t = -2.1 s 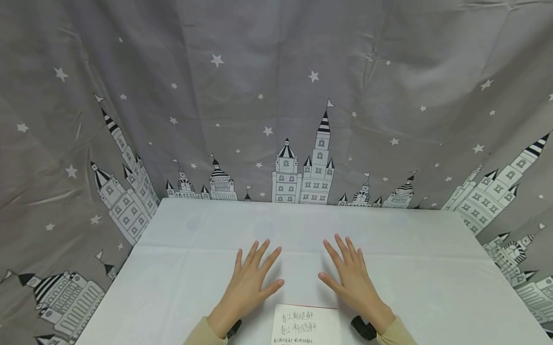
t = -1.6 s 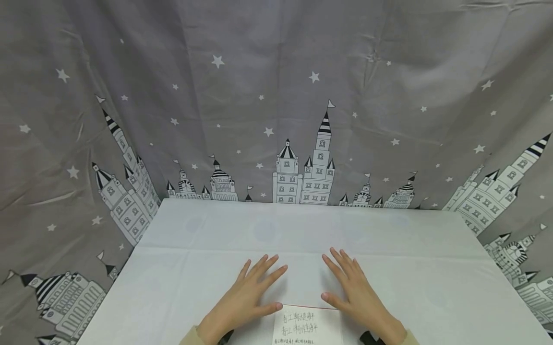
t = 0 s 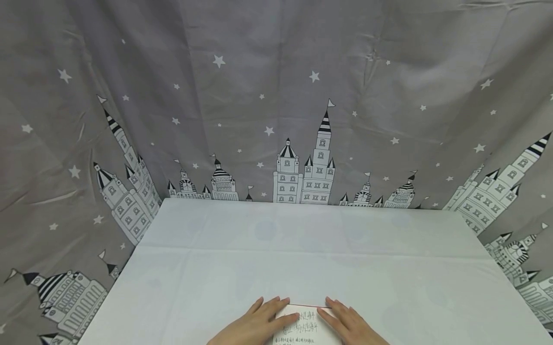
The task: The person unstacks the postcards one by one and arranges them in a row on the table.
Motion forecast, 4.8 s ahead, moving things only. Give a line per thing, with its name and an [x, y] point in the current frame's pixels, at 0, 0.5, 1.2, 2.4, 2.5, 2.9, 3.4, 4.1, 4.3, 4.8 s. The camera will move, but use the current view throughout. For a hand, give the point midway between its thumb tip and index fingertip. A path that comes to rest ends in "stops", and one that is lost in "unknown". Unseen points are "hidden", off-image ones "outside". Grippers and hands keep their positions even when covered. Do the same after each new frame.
white postcard with handwriting: [307, 330] [307, 330] [304, 328] [286, 306] [282, 303] [275, 294] [267, 285] [259, 272] [256, 267] [252, 259]
left hand: [283, 335] [284, 334] [282, 333] [255, 306] [252, 304] [244, 296] [238, 286] [230, 273] [228, 269] [224, 259]
right hand: [309, 332] [309, 334] [309, 333] [295, 309] [293, 306] [282, 295] [275, 286] [267, 273] [265, 269] [260, 260]

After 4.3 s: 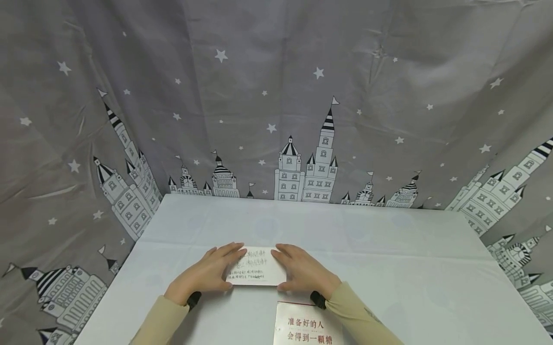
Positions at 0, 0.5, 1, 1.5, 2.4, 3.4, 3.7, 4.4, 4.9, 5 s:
white postcard with handwriting: [257, 265] [252, 257] [250, 248] [248, 241] [245, 234] stops
left hand: [228, 267] [224, 257] [222, 249] [222, 243] [221, 234] [221, 234] [221, 234] [232, 232] [240, 238] [242, 239]
right hand: [265, 267] [261, 258] [257, 250] [255, 243] [252, 235] [252, 236] [252, 236] [262, 235] [271, 241] [273, 243]

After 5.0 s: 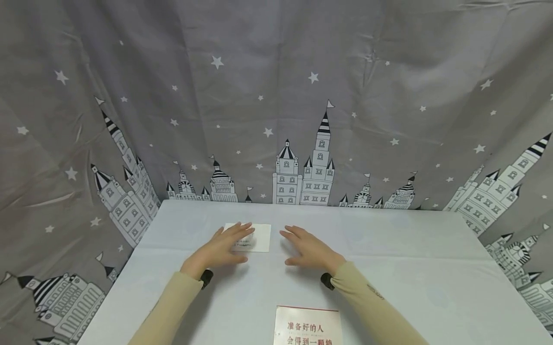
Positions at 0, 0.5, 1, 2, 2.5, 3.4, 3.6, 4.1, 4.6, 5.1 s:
left hand: [240, 243] [246, 249] [250, 253] [261, 274] [265, 288] [276, 317] [281, 323] [286, 334] stops

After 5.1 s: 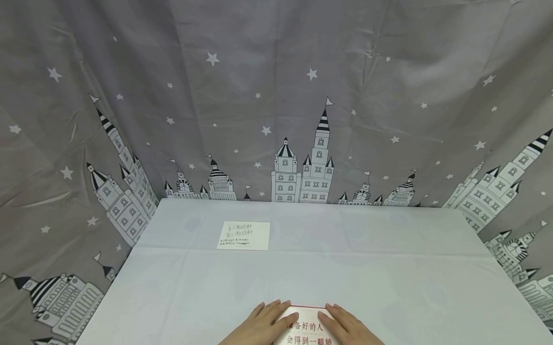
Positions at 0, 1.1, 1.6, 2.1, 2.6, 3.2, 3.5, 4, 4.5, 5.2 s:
pink postcard with red text: [308, 332] [309, 327] [308, 317] [308, 307] [308, 298] [306, 286] [306, 277] [303, 268] [301, 261] [300, 254]
left hand: [286, 334] [285, 328] [280, 318] [278, 306] [277, 298] [276, 285] [276, 278] [275, 269] [274, 262] unknown
right hand: [307, 333] [313, 330] [312, 321] [317, 309] [316, 300] [314, 288] [312, 279] [310, 270] [308, 262] unknown

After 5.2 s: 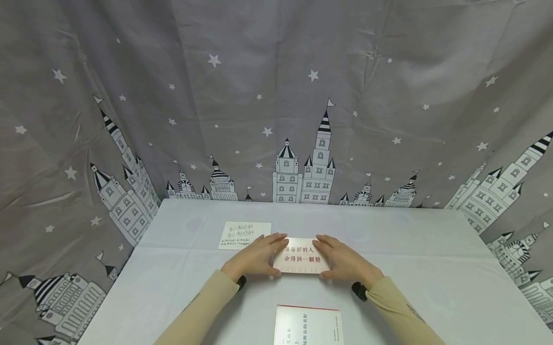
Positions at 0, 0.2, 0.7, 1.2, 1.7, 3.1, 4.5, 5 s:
pink postcard with red text: [301, 255] [301, 253] [300, 247] [298, 244] stops

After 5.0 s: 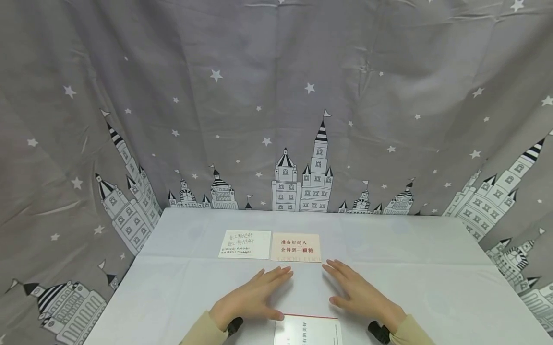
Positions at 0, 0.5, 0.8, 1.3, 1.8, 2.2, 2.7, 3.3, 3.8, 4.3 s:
white postcard with vertical printed text: [308, 338] [308, 338] [308, 338] [308, 338] [308, 338] [308, 338] [308, 340] [309, 340] [312, 336] [319, 331]
left hand: [278, 292] [281, 319] [284, 328] [284, 333] [284, 337] [284, 338] [284, 337] [284, 337] [287, 333] [297, 328]
right hand: [317, 280] [320, 299] [319, 309] [315, 330] [309, 339] outside outside outside [316, 338] [323, 333]

